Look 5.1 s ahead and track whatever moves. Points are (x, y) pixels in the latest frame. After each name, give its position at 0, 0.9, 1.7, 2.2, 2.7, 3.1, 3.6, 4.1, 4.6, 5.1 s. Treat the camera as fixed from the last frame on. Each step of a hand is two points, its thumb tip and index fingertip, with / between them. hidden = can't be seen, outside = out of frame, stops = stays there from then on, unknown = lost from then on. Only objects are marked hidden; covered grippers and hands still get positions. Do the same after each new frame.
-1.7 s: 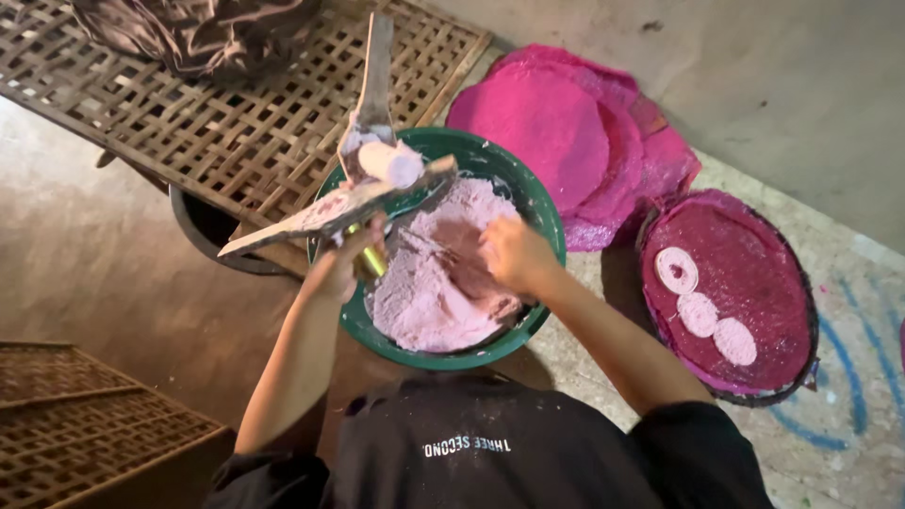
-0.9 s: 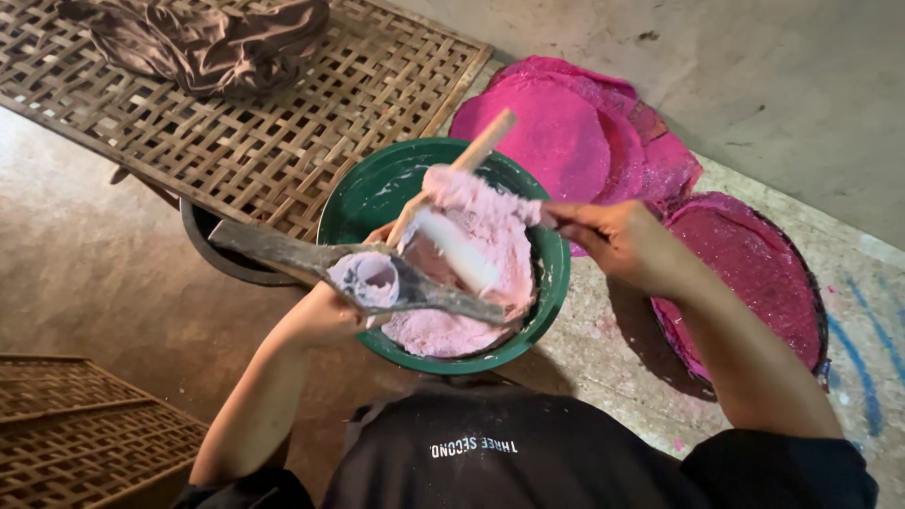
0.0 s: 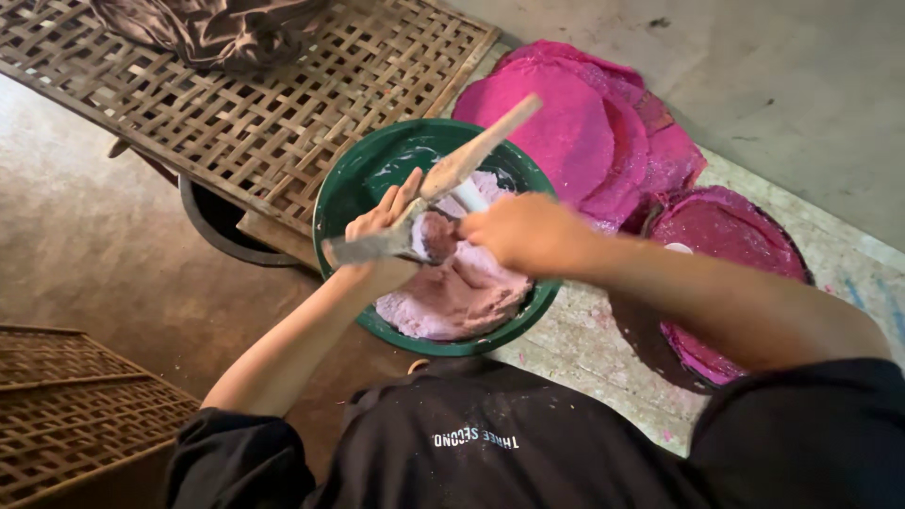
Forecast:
wooden dough press with brass nozzle: (424, 219) (395, 176) (398, 206) (389, 201) (372, 143) (358, 133) (561, 269) (658, 355) (780, 299) (721, 278)
wooden spatula stick: (460, 230) (471, 203) (489, 232) (487, 227) (454, 223) (463, 228) (458, 254) (453, 278) stops
left hand: (432, 271)/(411, 176) (398, 192)/(395, 151) (422, 239)/(409, 190) (409, 217)/(392, 161) (390, 178)/(368, 132) (380, 163)/(369, 134) (527, 319)/(542, 293) (649, 382)/(657, 364) (732, 223)/(789, 200) (665, 203)/(689, 212)
right hand: (483, 249)/(480, 247) (490, 245)/(484, 221) (499, 252)/(503, 245) (521, 252)/(515, 243) (477, 259)/(474, 244) (484, 267)/(483, 255) (683, 231)/(612, 171) (712, 391)/(755, 348) (834, 323)/(758, 353) (769, 299)/(756, 348)

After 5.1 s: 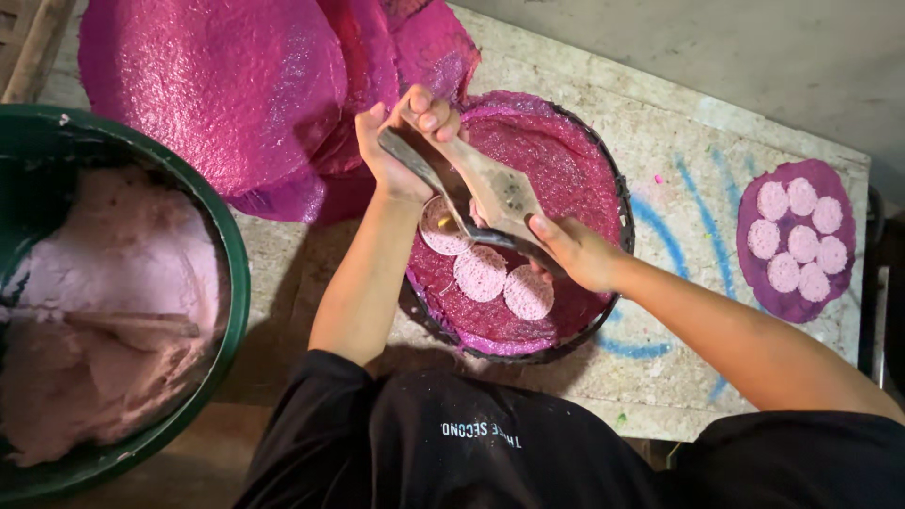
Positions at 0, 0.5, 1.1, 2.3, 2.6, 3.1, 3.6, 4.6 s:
wooden dough press with brass nozzle: (481, 201) (496, 193) (576, 219) (644, 263) (641, 265) (646, 268) (651, 280) (472, 213)
white ring mold: (445, 225) (445, 225) (465, 232) (550, 257) (585, 312) (585, 312) (473, 233) (447, 223)
round black tray with magenta mesh liner: (516, 226) (516, 226) (516, 226) (516, 226) (507, 210) (510, 219) stops
left hand: (380, 107)/(416, 115) (395, 124)/(449, 142) (422, 240)/(433, 219) (464, 168)/(448, 89) (398, 139)/(401, 122) (435, 230)/(433, 203) (428, 189)/(421, 183) (362, 141)/(394, 152)
right hand: (541, 214)/(544, 266) (556, 224)/(532, 258) (618, 288)/(550, 262) (667, 337)/(596, 283) (662, 345)/(598, 286) (663, 347)/(590, 292) (668, 363)/(606, 295) (522, 222)/(529, 270)

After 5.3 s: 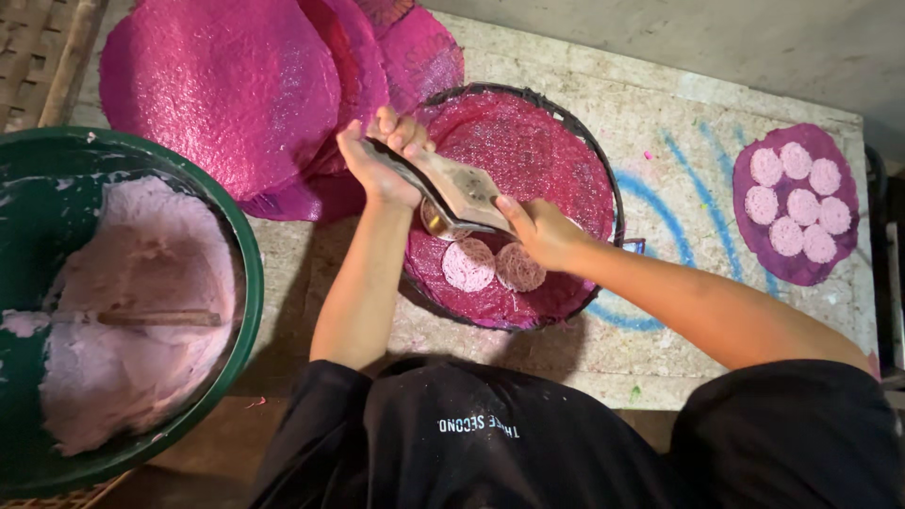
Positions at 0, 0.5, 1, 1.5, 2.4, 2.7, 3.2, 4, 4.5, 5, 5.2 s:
wooden dough press with brass nozzle: (452, 191) (467, 168) (476, 146) (432, 161) outside outside outside outside outside outside outside
wooden spatula stick: (141, 317) (141, 317) (141, 317) (141, 317) hidden hidden hidden (74, 306) (85, 294) (75, 304) (72, 342)
left hand: (356, 120)/(384, 134) (361, 94)/(393, 110) (387, 57)/(421, 77) (456, 226)/(417, 135) outside outside/(6, 405) outside outside outside outside outside
right hand: (506, 196)/(525, 241) (513, 173)/(531, 214) (534, 161)/(539, 209) (560, 276)/(569, 217) (148, 440)/(107, 413) outside outside (141, 320)/(110, 280) (148, 332)/(136, 276) (165, 355)/(150, 336) (148, 368)/(140, 327)

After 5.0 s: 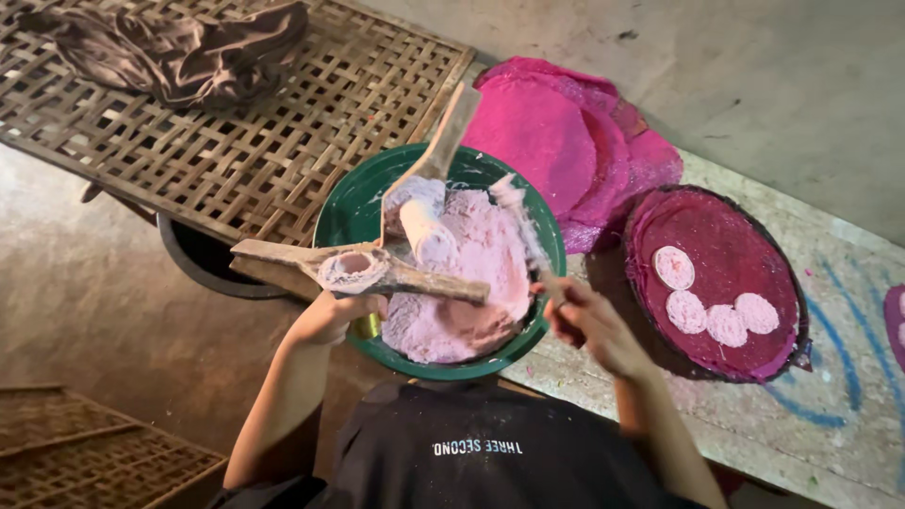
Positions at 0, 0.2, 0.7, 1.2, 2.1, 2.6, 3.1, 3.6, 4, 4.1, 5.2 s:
wooden dough press with brass nozzle: (382, 257) (401, 265) (314, 207) (254, 267) (312, 302) (304, 281) (333, 266) (339, 258) (339, 253) (334, 258) (417, 245)
wooden spatula stick: (537, 254) (510, 281) (518, 251) (492, 284) (492, 284) (492, 284) (492, 284) (492, 284) (445, 266) (453, 253) (495, 248)
white ring mold: (674, 267) (674, 267) (674, 267) (676, 270) (724, 254) stops
pink dough disc: (674, 267) (674, 267) (674, 267) (674, 267) (657, 250) hidden hidden hidden hidden hidden hidden
left hand: (379, 303)/(388, 278) (387, 311)/(402, 267) (351, 213)/(328, 176) (318, 279)/(307, 269) (353, 324)/(333, 315) (332, 295)/(324, 288) (358, 275)/(346, 260) (365, 273)/(346, 250) (359, 265)/(331, 237) (360, 263)/(329, 234) (420, 253)/(405, 199)
right hand: (562, 305)/(541, 294) (540, 313)/(526, 289) (535, 282)/(530, 252) (673, 272)/(708, 241) (658, 258)/(665, 243) (529, 232)/(509, 212) (419, 240)/(404, 189) (442, 199)/(439, 148) (488, 283)/(480, 261) (480, 279)/(461, 260) (518, 252)/(503, 249)

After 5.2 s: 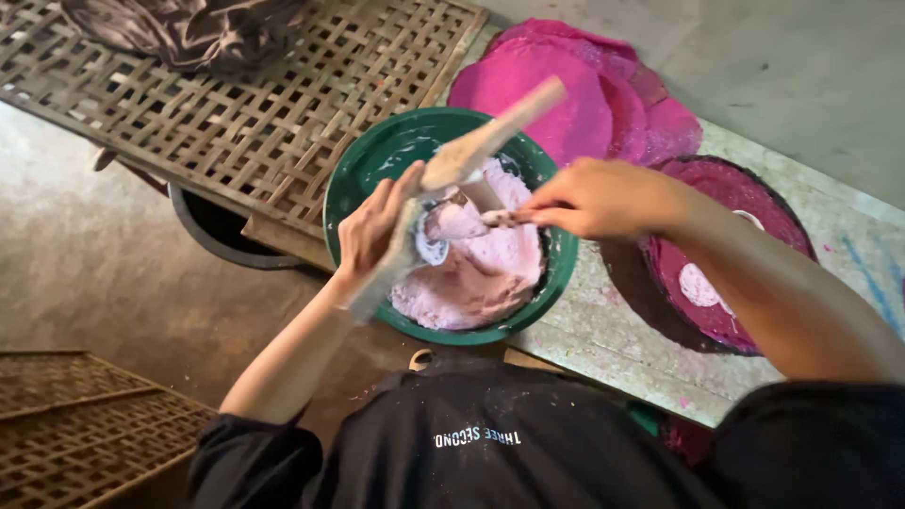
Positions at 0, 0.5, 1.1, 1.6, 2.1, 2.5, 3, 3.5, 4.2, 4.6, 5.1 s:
wooden dough press with brass nozzle: (424, 212) (400, 208) (402, 163) (409, 153) (349, 115) (531, 220) (589, 341) (793, 304) outside (809, 282) (729, 247)
wooden spatula stick: (506, 218) (505, 220) (483, 177) (474, 202) (461, 220) (459, 236) (457, 254) stops
white ring mold: (747, 223) (747, 223) (747, 223) (747, 223) (747, 223) (747, 223) (747, 223) (747, 223) (684, 238) (701, 248) (692, 249)
left hand: (427, 221)/(413, 164) (430, 222)/(408, 169) (410, 182)/(387, 138) (419, 162)/(396, 107) (380, 155)/(354, 113) (489, 282)/(513, 265) (601, 344)/(605, 342) (722, 276)/(733, 263) (666, 257)/(667, 249) (704, 245)/(701, 225) (663, 166)/(676, 177)
right hand: (529, 223)/(513, 219) (574, 245)/(561, 232) (505, 226)/(489, 178) (494, 233)/(487, 204) (497, 243)/(488, 223) (550, 222)/(554, 145) (671, 374)/(674, 331) (789, 397)/(776, 346) (837, 401)/(861, 375) (859, 349)/(785, 308) (782, 263)/(758, 313)

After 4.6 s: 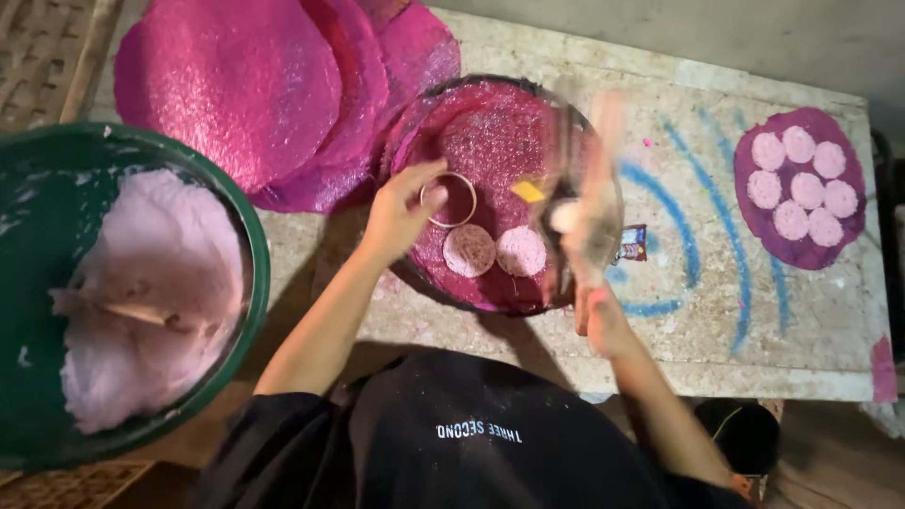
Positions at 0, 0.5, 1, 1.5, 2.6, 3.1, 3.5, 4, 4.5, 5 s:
wooden dough press with brass nozzle: (573, 212) (482, 188) (455, 182) (439, 169) (469, 152) (572, 184) (618, 216) (635, 228) (627, 235) (405, 456)
white ring mold: (448, 199) (439, 203) (439, 203) (439, 203) (439, 203) (439, 203) (439, 203) (448, 196) (462, 143) (462, 143)
left hand: (452, 194)/(451, 165) (378, 100)/(396, 111) (348, 114)/(369, 124) (320, 85)/(350, 104) (400, 143)/(424, 147) (409, 218)/(420, 177) (410, 221)/(424, 182) (442, 230)/(442, 145) (541, 267)/(606, 171) (407, 475)/(459, 398)
right hand: (612, 294)/(561, 244) (544, 193)/(540, 253) (503, 184)/(519, 236) (482, 187)/(499, 227) (522, 180)/(524, 211) (605, 238)/(557, 240) (640, 269)/(583, 260) (651, 279)/(594, 265) (638, 306)/(595, 283) (497, 506)/(449, 391)

